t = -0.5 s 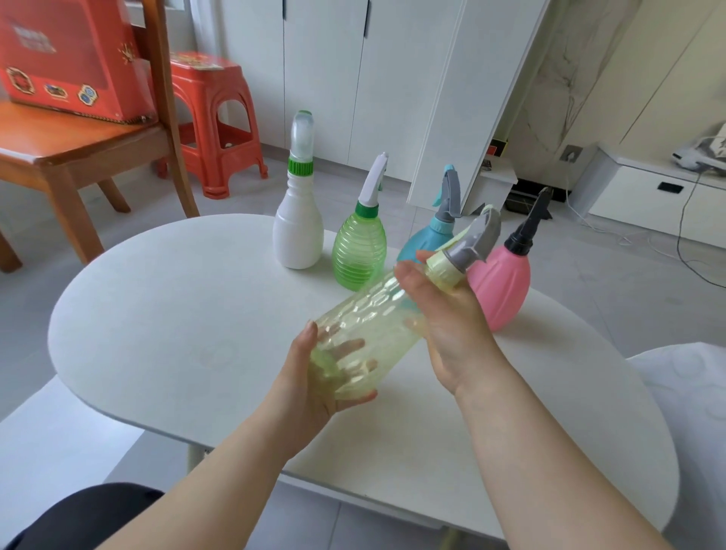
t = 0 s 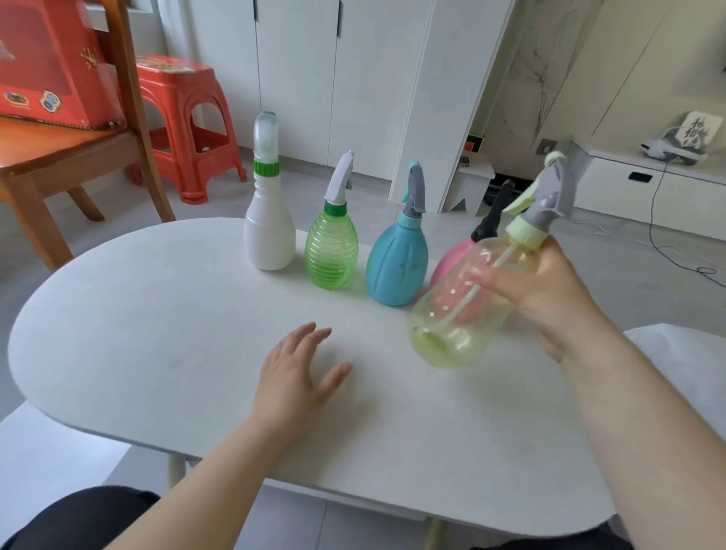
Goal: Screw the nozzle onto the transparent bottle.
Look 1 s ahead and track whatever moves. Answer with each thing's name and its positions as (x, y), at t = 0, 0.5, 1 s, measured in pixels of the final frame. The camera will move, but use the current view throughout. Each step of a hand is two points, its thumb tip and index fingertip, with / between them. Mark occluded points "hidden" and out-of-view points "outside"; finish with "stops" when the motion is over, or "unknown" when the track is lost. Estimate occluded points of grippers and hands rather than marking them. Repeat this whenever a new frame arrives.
transparent yellowish spray bottle with gray nozzle: (482, 289) (549, 289) (542, 282)
right hand: (463, 267)/(491, 236) (533, 268)/(561, 248) (527, 272)/(553, 246)

